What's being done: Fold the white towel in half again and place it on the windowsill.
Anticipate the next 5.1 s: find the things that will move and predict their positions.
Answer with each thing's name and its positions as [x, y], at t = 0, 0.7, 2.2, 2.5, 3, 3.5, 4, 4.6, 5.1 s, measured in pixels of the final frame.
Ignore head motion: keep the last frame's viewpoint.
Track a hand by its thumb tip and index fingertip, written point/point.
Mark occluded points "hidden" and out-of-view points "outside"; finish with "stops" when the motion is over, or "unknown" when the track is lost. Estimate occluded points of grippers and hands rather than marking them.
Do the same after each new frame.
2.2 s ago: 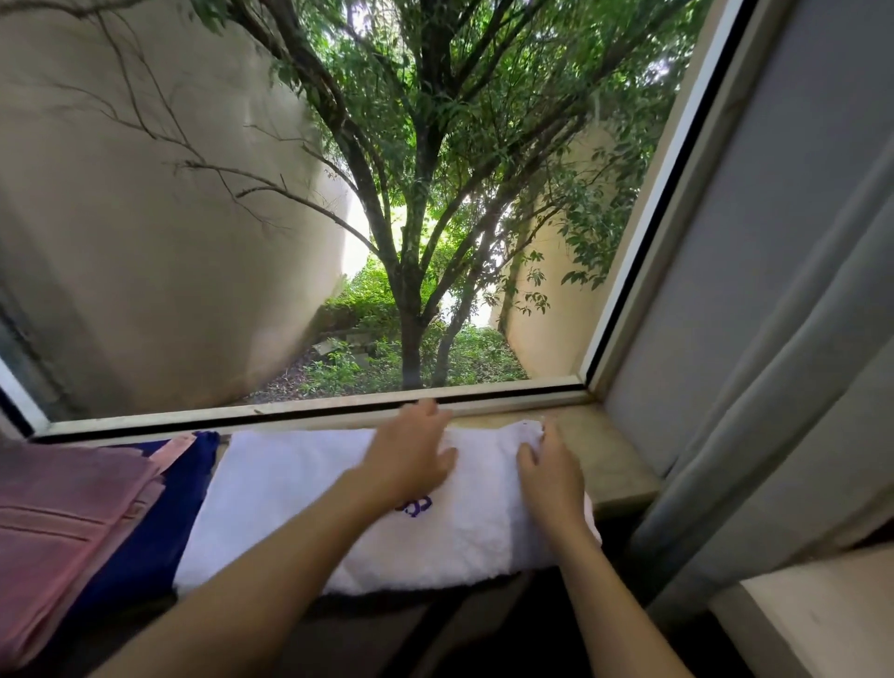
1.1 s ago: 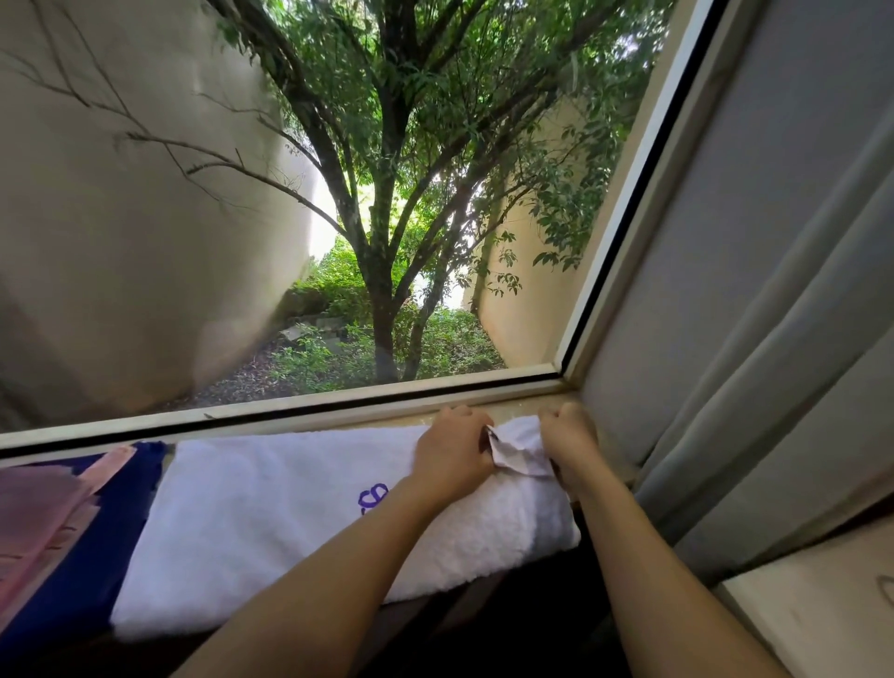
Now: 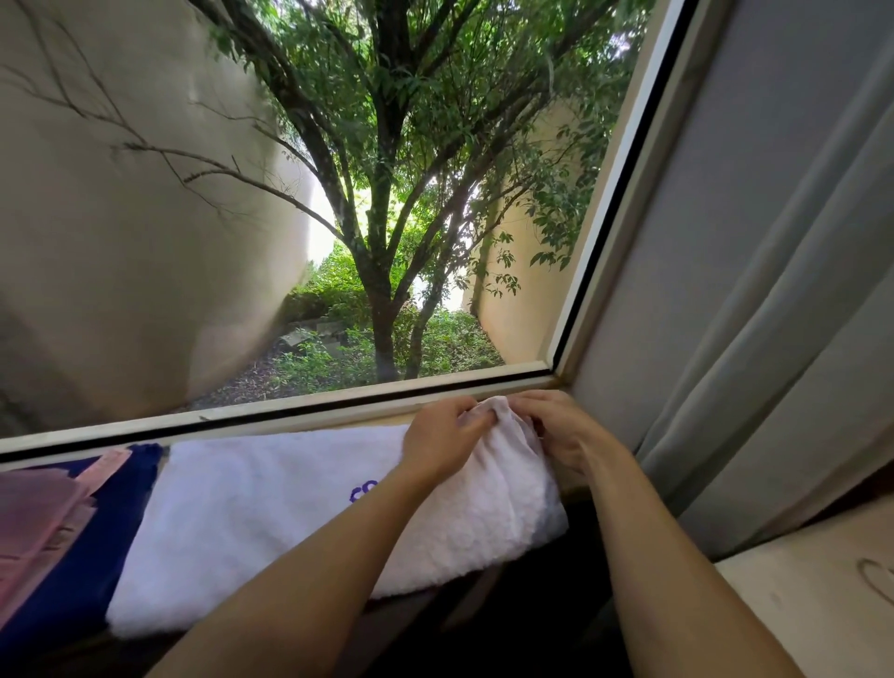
white towel with purple flower: [345, 514] [347, 514] [364, 506] [366, 506] [369, 497] [370, 482] [378, 481] [384, 482] [382, 490]
left hand: [498, 404]/[478, 429] [500, 398]/[493, 405] [226, 421]/[207, 446] [232, 444]/[189, 437] [223, 426]/[208, 424] [244, 468]/[177, 458] [203, 475]/[178, 470] [245, 445]/[235, 421] [210, 472]/[218, 464]
right hand: [507, 408]/[500, 410] [529, 387]/[532, 393] [527, 406]/[534, 410] [523, 403]/[534, 413] [517, 391]/[533, 390] [505, 420]/[538, 427] [526, 422]/[544, 425] [494, 413]/[487, 393] [506, 414]/[505, 408]

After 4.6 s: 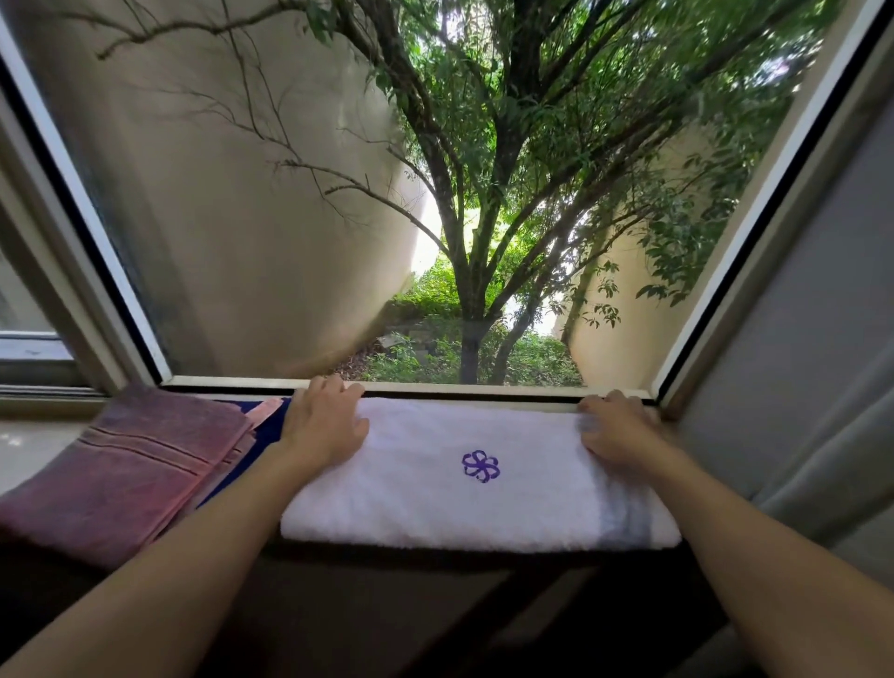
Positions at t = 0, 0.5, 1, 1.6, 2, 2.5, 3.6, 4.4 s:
white towel with purple flower: [475, 472] [475, 477] [474, 475] [476, 477] [473, 475] [483, 448] [486, 474] [478, 470]
left hand: [366, 413]/[360, 393] [342, 427]/[348, 422] [367, 408]/[373, 400] [352, 411]/[349, 417] [357, 403]/[347, 412] [350, 349]/[333, 362] [349, 389]/[338, 408] [362, 388]/[350, 412]
right hand: [589, 431]/[583, 411] [602, 433]/[603, 426] [584, 419]/[597, 434] [595, 424]/[596, 417] [585, 433]/[594, 432] [620, 372]/[619, 359] [609, 406]/[625, 419] [602, 412]/[612, 426]

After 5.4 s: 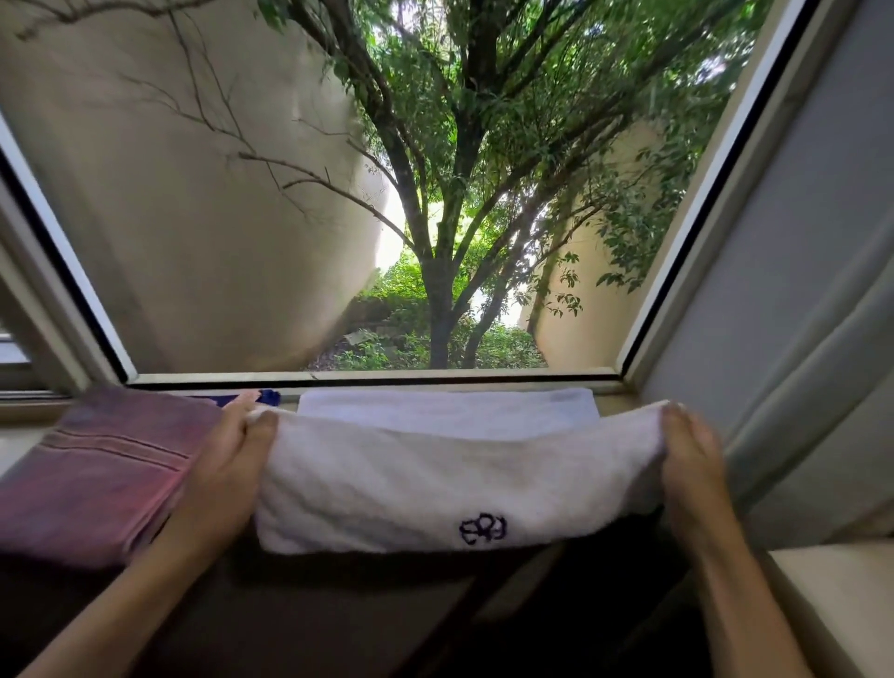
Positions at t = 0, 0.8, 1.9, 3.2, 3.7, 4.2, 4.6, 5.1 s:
white towel with purple flower: [461, 489] [450, 448] [458, 451] [354, 411] [433, 221] [437, 455] [436, 458] [432, 450]
left hand: [268, 410]/[277, 417] [307, 369]/[304, 391] [326, 379]/[298, 385] unknown
right hand: [667, 402]/[648, 427] [584, 368]/[582, 373] [585, 388]/[609, 393] [311, 309]/[308, 309] unknown

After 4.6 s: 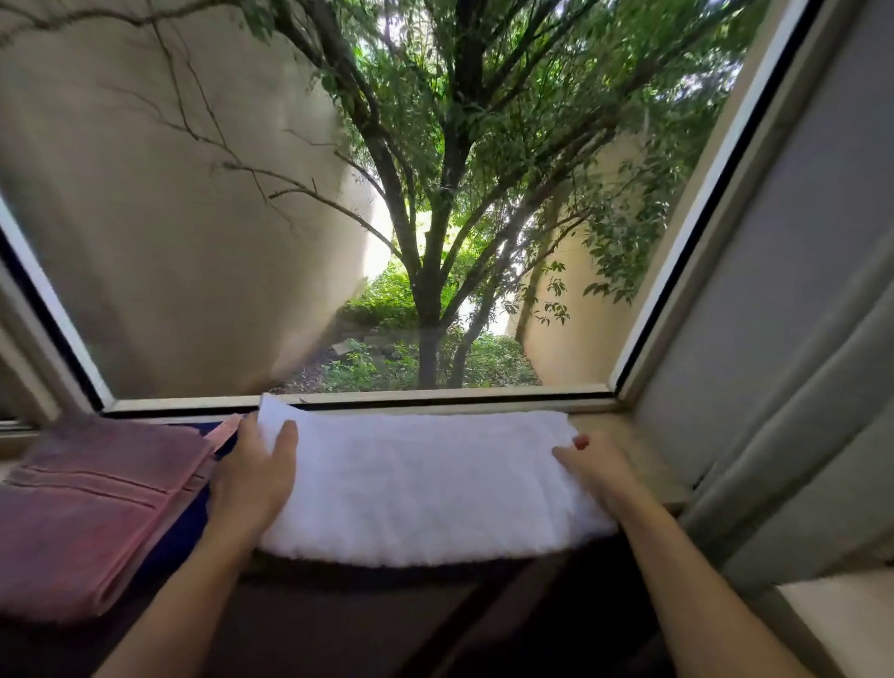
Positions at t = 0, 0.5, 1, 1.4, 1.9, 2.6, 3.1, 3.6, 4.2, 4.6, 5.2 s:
white towel with purple flower: [430, 485] [430, 475] [436, 477] [438, 477] [442, 476] [462, 472] [404, 484] [401, 466] [393, 474] [404, 473] [407, 474]
left hand: [289, 423]/[257, 417] [279, 435]/[261, 431] [281, 439]/[266, 442] [285, 421]/[276, 432] [287, 438]/[266, 429] [311, 436]/[304, 442] [338, 431]/[339, 436] [324, 440]/[319, 438] [334, 445]/[342, 432] [322, 454]/[316, 437] [387, 441]/[368, 413]
right hand: [557, 452]/[570, 464] [566, 430]/[590, 429] [573, 446]/[592, 439] [570, 444]/[578, 447] [567, 425]/[572, 441] [608, 398]/[607, 410] [412, 387]/[420, 395] [322, 426]/[343, 419] [462, 433]/[480, 450] [460, 444]/[484, 441] [442, 435]/[461, 405]

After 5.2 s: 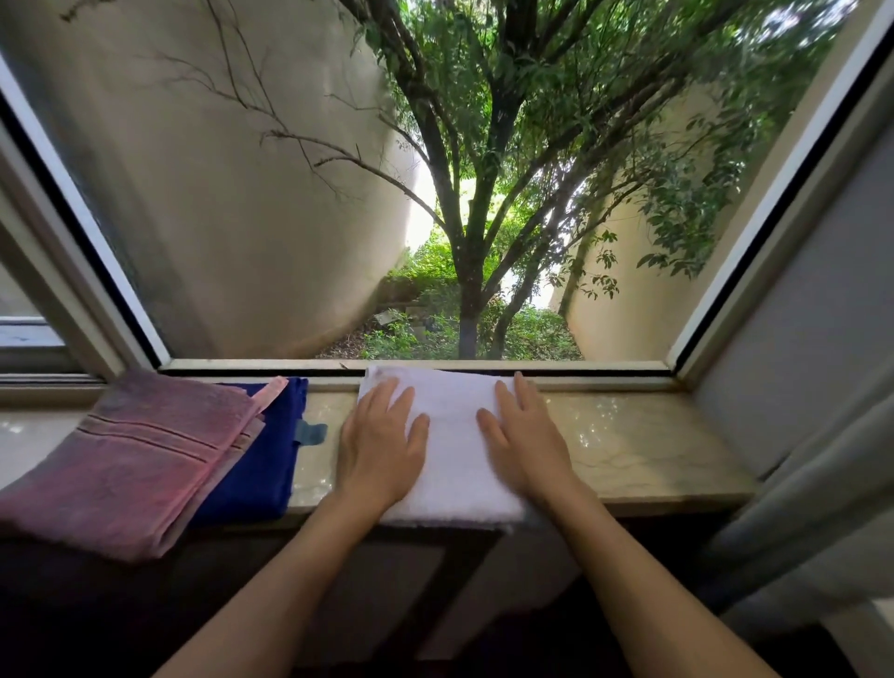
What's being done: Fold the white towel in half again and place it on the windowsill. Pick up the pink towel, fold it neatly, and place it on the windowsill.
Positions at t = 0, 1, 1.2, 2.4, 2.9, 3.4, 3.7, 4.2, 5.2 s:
white towel with purple flower: [447, 447] [466, 441] [474, 428] [540, 427] stops
pink striped towel: [137, 461] [137, 461] [137, 461] [171, 463] [149, 469] [136, 437] [103, 362] [6, 293] outside
left hand: [426, 411]/[408, 383] [410, 411]/[380, 412] [415, 403]/[388, 403] [95, 375]/[128, 395] [98, 403]/[115, 404] [30, 359]/[91, 346] outside/[6, 251] outside outside
right hand: [482, 409]/[504, 379] [520, 418]/[552, 417] [520, 409]/[550, 408] [174, 420]/[207, 430] [166, 416]/[179, 398] [118, 418]/[163, 381] [113, 302]/[131, 289] outside/[15, 222] outside

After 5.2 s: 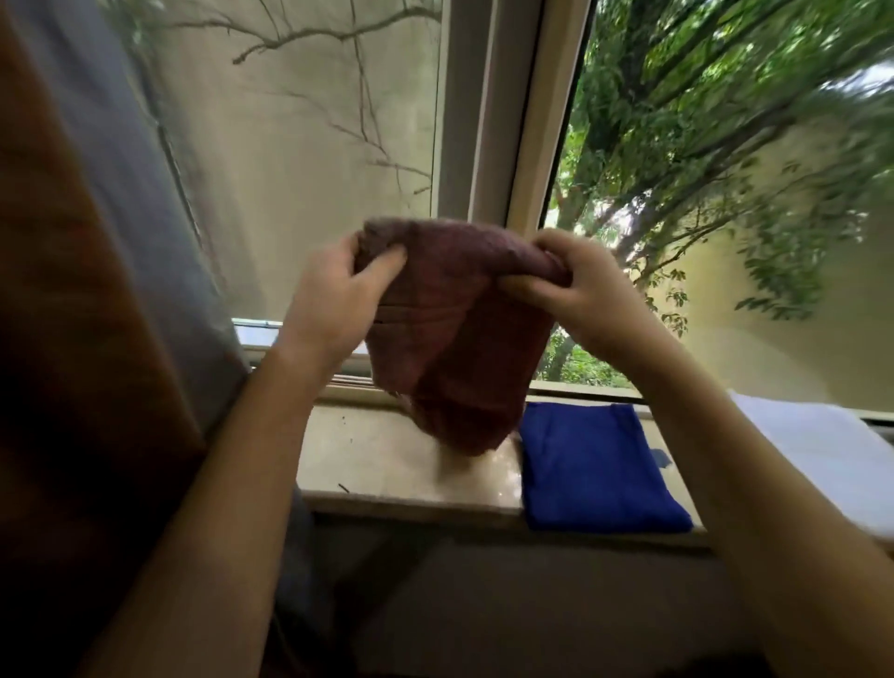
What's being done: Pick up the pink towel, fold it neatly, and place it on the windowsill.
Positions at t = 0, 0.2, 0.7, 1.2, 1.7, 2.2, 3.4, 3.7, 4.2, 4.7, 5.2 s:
pink striped towel: [458, 333] [447, 399] [429, 491] [421, 484] [421, 488] [415, 486] [412, 486] [412, 478] [436, 461] [489, 446] [599, 451]
left hand: [404, 244]/[415, 246] [403, 323]/[420, 326] [392, 453]/[393, 459] [366, 429]/[362, 448] [369, 447]/[370, 463] [370, 441]/[366, 461] [367, 427]/[335, 429] [374, 414]/[368, 426] [402, 406]/[381, 426] [443, 396]/[447, 396] [548, 412]/[535, 409]
right hand: [503, 284]/[509, 273] [507, 369]/[509, 349] [485, 482]/[476, 451] [458, 432]/[462, 410] [450, 450]/[468, 444] [450, 441]/[448, 426] [452, 429]/[488, 429] [455, 425]/[475, 422] [469, 415]/[488, 414] [540, 396]/[543, 366] [630, 416]/[637, 400]

